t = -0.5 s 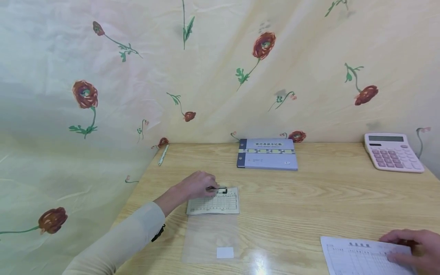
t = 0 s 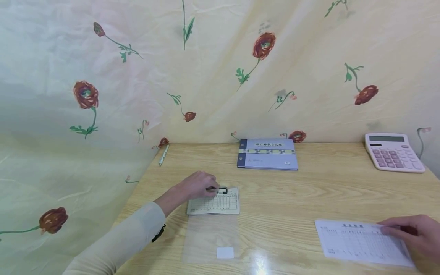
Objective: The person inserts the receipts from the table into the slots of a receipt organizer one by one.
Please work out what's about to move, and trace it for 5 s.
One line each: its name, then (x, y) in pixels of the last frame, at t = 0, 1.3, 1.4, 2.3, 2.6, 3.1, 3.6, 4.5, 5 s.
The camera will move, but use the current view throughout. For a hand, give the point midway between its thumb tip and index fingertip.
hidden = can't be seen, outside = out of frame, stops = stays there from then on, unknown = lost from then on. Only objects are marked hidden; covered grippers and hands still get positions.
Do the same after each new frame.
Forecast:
white paper receipt: hidden (244, 207) (239, 209) (220, 213) (219, 212) (218, 210) (216, 206) (215, 203) (213, 200)

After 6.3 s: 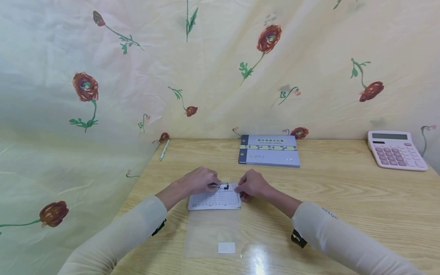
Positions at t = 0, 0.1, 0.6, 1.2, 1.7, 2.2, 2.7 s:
left hand: (226, 187) (226, 187) (226, 187) (226, 187) (227, 187) (224, 187) (219, 203)
right hand: (243, 191) (243, 191) (243, 192) (244, 191) (249, 188) (262, 190) (269, 199)

